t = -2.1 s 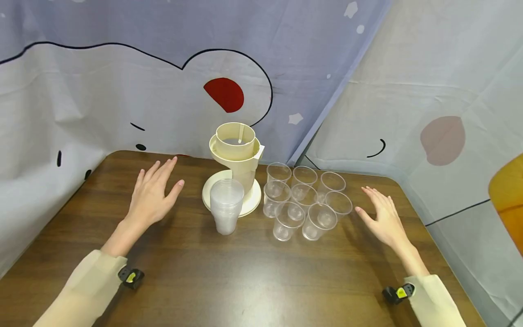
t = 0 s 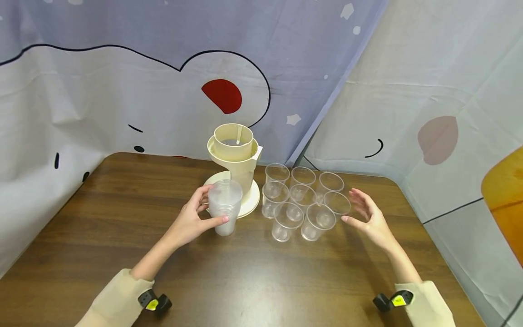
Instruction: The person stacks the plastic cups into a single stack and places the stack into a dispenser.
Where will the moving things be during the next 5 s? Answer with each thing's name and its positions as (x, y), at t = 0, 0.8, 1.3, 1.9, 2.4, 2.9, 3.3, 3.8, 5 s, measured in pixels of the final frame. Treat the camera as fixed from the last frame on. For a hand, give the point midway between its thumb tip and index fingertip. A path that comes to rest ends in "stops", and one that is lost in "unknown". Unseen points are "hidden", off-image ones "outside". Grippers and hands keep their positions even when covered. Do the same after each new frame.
clear plastic cup: (333, 210) (333, 210) (333, 210) (333, 210) (336, 210) (336, 210) (340, 210) (343, 210) (351, 198)
right hand: (347, 203) (340, 204) (336, 205) (337, 204) (340, 204) (340, 205) (344, 204) (346, 203) (355, 192)

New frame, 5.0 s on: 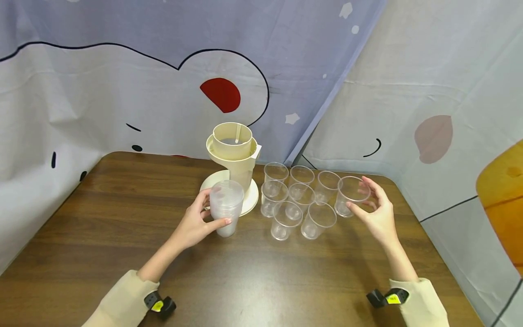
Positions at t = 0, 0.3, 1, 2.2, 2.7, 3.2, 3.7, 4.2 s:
clear plastic cup: (350, 196) (346, 194) (344, 188) (318, 187) (306, 185) (296, 186) (289, 182) (283, 177)
right hand: (353, 191) (350, 188) (347, 183) (323, 181) (311, 181) (301, 180) (295, 176) (289, 169)

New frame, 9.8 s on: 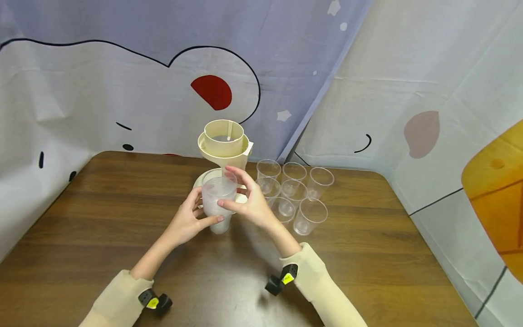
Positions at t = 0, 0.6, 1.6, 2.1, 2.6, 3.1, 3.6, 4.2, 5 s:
right hand: (224, 184) (224, 186) (224, 187) (224, 188) (227, 189) (239, 188) (256, 187) (276, 185) (305, 191)

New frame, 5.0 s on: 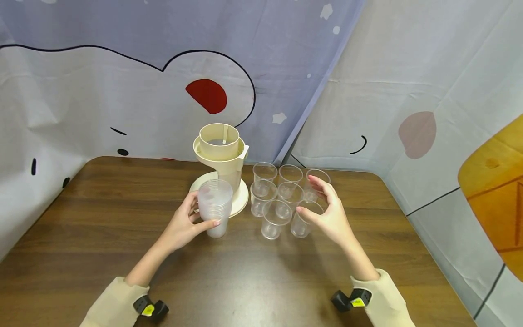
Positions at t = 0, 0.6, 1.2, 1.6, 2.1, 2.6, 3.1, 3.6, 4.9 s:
right hand: (301, 193) (311, 198) (316, 205) (315, 208) (312, 213) (308, 214) (306, 215) (305, 214) (314, 212)

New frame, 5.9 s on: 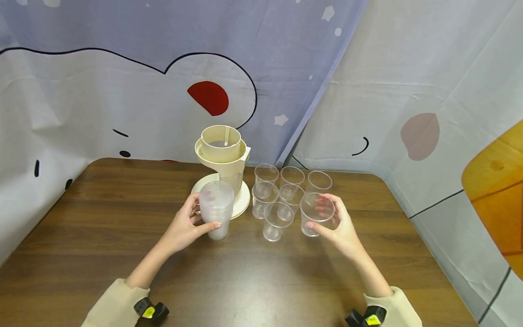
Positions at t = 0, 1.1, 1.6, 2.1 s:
clear plastic cup: (315, 214) (304, 207) (293, 205) (287, 202)
right hand: (314, 209) (302, 201) (292, 199) (286, 196)

